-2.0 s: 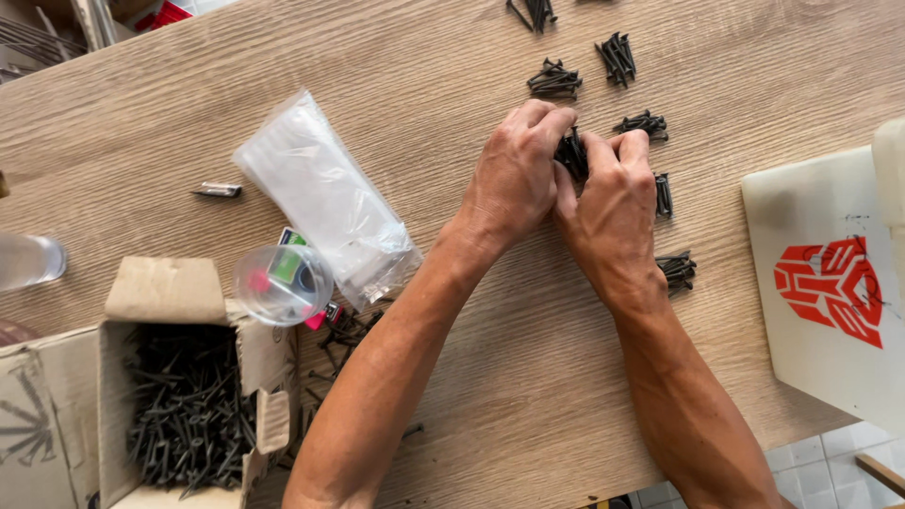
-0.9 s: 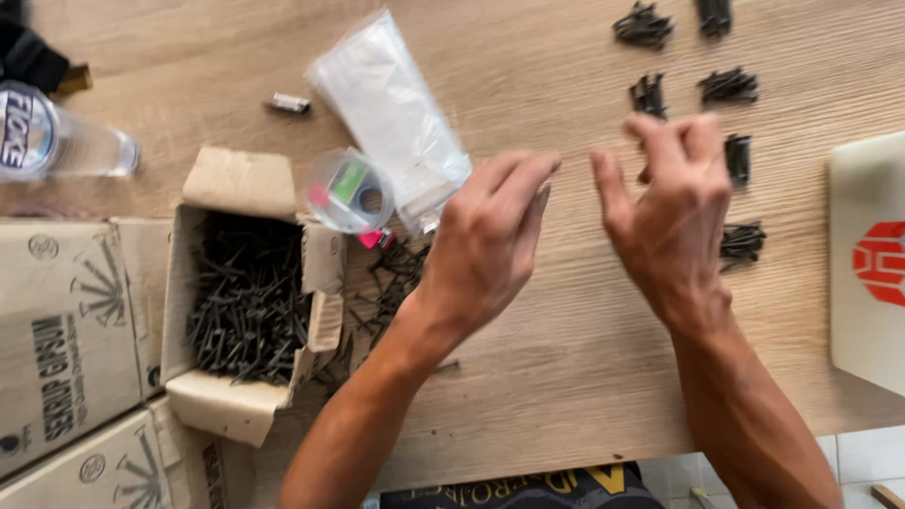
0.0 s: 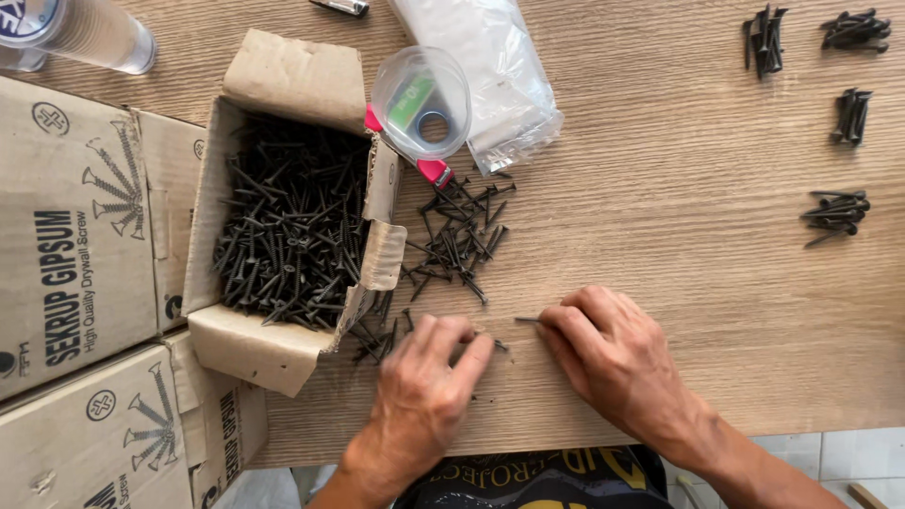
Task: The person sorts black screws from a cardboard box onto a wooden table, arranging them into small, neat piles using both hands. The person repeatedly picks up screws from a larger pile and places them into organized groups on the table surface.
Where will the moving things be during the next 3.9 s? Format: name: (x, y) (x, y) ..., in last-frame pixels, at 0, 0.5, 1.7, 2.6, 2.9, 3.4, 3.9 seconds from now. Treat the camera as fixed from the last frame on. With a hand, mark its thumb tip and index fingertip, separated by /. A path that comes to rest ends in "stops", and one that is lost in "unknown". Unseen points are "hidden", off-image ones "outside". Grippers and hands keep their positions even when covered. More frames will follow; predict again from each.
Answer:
left hand: (476, 346)/(481, 336) (489, 360)/(515, 341) (490, 350)/(506, 335) (477, 348)/(507, 336) stops
right hand: (540, 325)/(548, 323) (486, 308)/(496, 287) (522, 260)/(509, 253) (531, 244)/(533, 231) (536, 215)/(534, 211) (571, 285)/(577, 269) (581, 285)/(586, 293)

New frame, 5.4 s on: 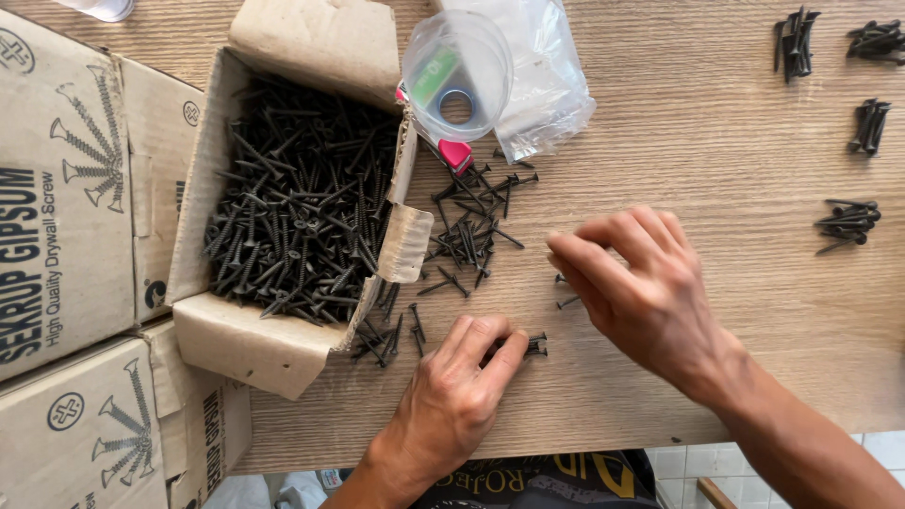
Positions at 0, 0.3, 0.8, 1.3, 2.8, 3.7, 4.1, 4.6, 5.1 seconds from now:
small bunch of black screws: (523, 345) (526, 344) (528, 346) hidden (523, 335) (741, 184) (791, 124) stops
left hand: (506, 345)/(521, 333) (524, 346)/(521, 324) (508, 236)/(511, 236) (549, 267)/(559, 248) (507, 352)/(512, 299) (685, 197)/(720, 184) (744, 139)/(788, 112) (750, 160)/(790, 101) (519, 237)/(527, 219)
right hand: (554, 254)/(555, 244) (551, 196)/(513, 196) (545, 192)/(557, 185) (591, 280)/(589, 260) (525, 357)/(526, 312) (736, 192)/(737, 169) (783, 138)/(785, 107) (777, 150)/(801, 95) (545, 202)/(558, 174)

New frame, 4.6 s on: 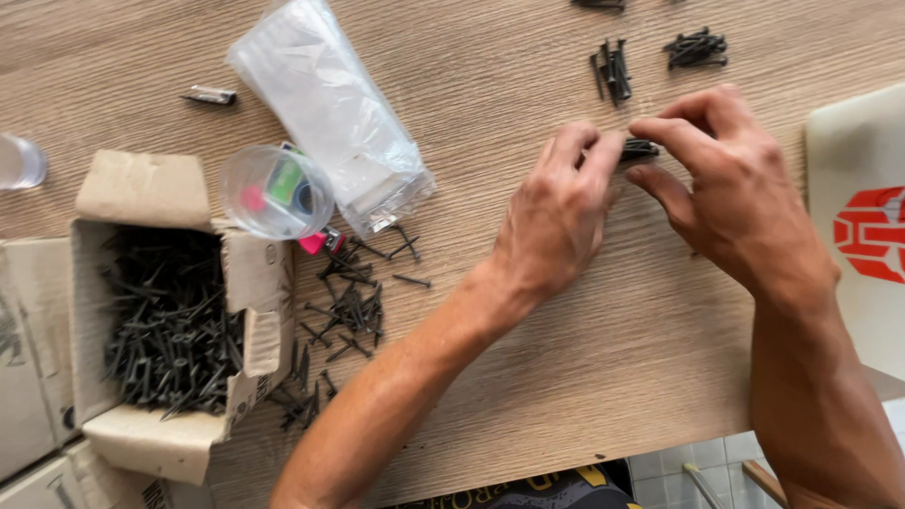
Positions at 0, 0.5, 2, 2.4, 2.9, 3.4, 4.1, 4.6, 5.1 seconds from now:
left hand: (609, 184)/(621, 130) (391, 305)/(399, 286) (436, 386)/(454, 365) (436, 381)/(454, 365) (446, 377)/(459, 357) (439, 373)/(452, 356) (430, 380)/(446, 369) (441, 383)/(455, 367) (445, 380)/(459, 366)
right hand: (629, 173)/(634, 120) (424, 262)/(427, 236) (411, 244)/(374, 213) (386, 241)/(382, 226) (477, 313)/(465, 297) (447, 314)/(430, 308) (445, 293)/(444, 285) (472, 271)/(467, 260) (494, 308)/(491, 305)

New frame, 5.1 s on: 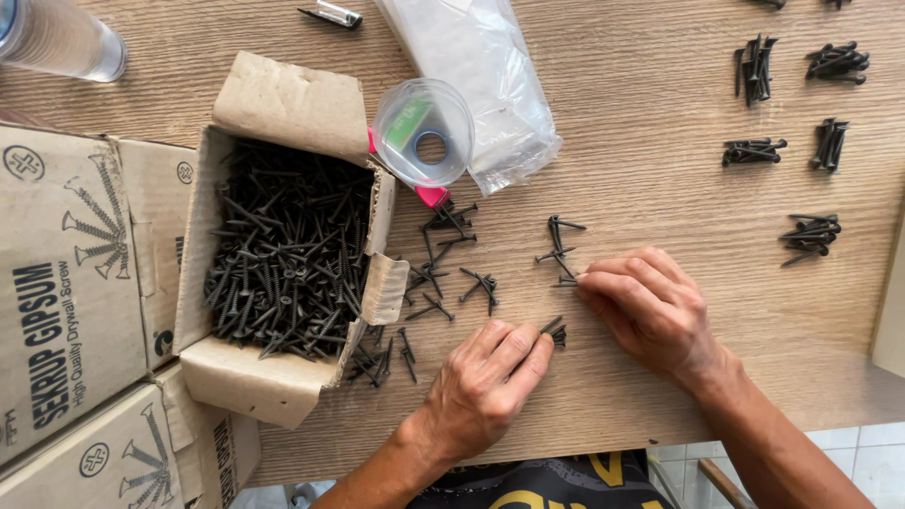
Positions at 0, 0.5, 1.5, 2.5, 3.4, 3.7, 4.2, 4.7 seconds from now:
small bunch of black screws: (553, 334) (556, 333) (555, 334) (560, 346) (556, 342) (561, 343) (720, 235) (751, 214)
left hand: (534, 351)/(545, 339) (535, 353)/(548, 338) (534, 350)/(549, 338) (547, 357)/(552, 351) (525, 347)/(545, 319) (533, 347)/(555, 326) (688, 250)/(723, 210) (703, 257)/(758, 192)
right hand: (587, 286)/(585, 283) (560, 293)/(567, 269) (572, 218)/(585, 222) (587, 287)/(577, 283) (554, 360)/(555, 323) (567, 345)/(559, 327) (708, 242)/(721, 226) (729, 227)/(754, 205)

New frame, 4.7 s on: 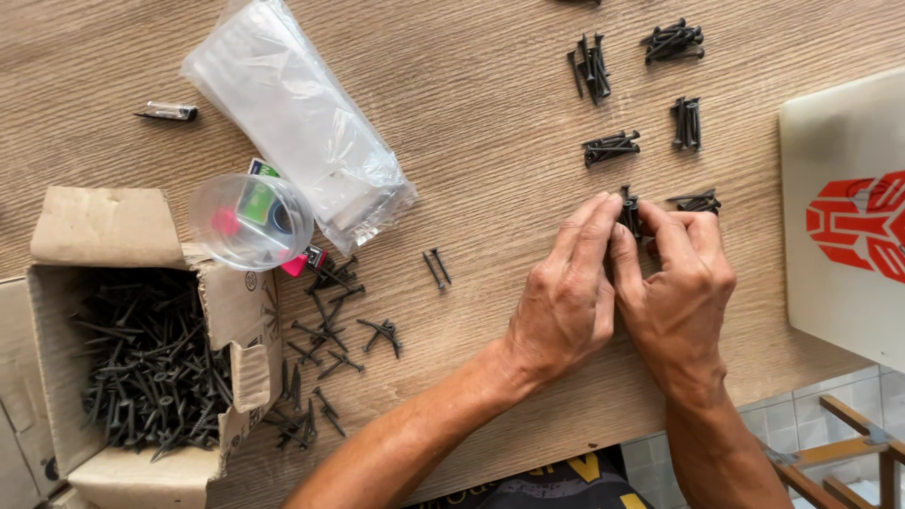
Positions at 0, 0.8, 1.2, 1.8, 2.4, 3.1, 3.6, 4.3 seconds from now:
small bunch of black screws: hidden hidden hidden hidden hidden (466, 373) (440, 409) (443, 391)
left hand: (592, 265)/(619, 197) (447, 362)/(451, 335) (356, 355)/(356, 327) (380, 341)/(388, 336) (437, 371)/(444, 356) (447, 376)/(458, 358) (440, 410)/(442, 404) (421, 393)/(433, 366)
right hand: (622, 225)/(640, 199) (499, 296)/(502, 261) (429, 277)/(427, 269) (484, 311)/(479, 304) (488, 344)/(478, 332) (475, 362)/(469, 351) (411, 352)/(419, 352) (465, 385)/(446, 380)

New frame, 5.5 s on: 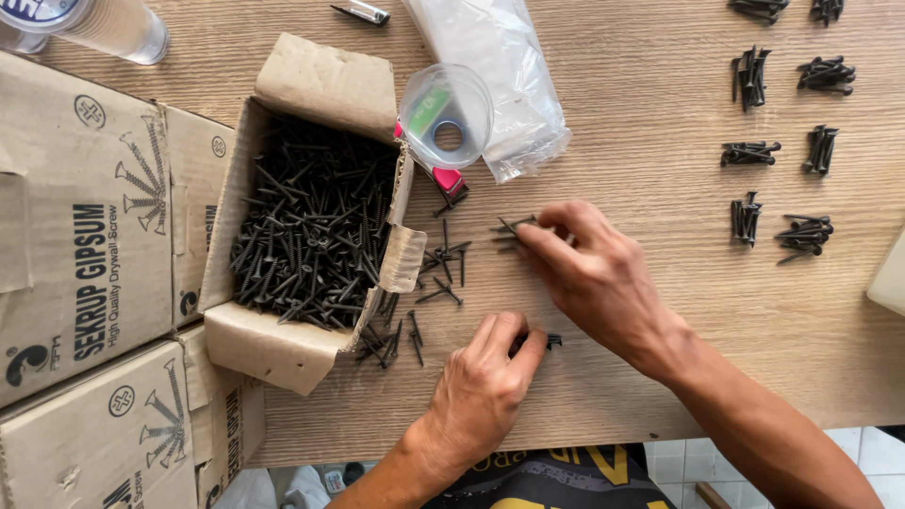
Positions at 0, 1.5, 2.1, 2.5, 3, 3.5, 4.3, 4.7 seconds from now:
small bunch of black screws: (540, 341) (513, 352) (525, 351) (529, 343) (544, 343) (620, 344) (806, 314) (811, 309)
left hand: (521, 345)/(536, 336) (505, 355)/(520, 353) (506, 355)/(521, 345) (529, 347)/(528, 311) (529, 340)/(548, 322) (595, 339)/(621, 328) (789, 312)/(828, 285) (794, 311)/(824, 283)
right hand: (526, 243)/(523, 230) (467, 271)/(504, 255) (529, 287)/(520, 273) (535, 356)/(528, 327) (566, 353)/(546, 330) (632, 360)/(621, 338) (784, 310)/(813, 298) (776, 312)/(823, 301)

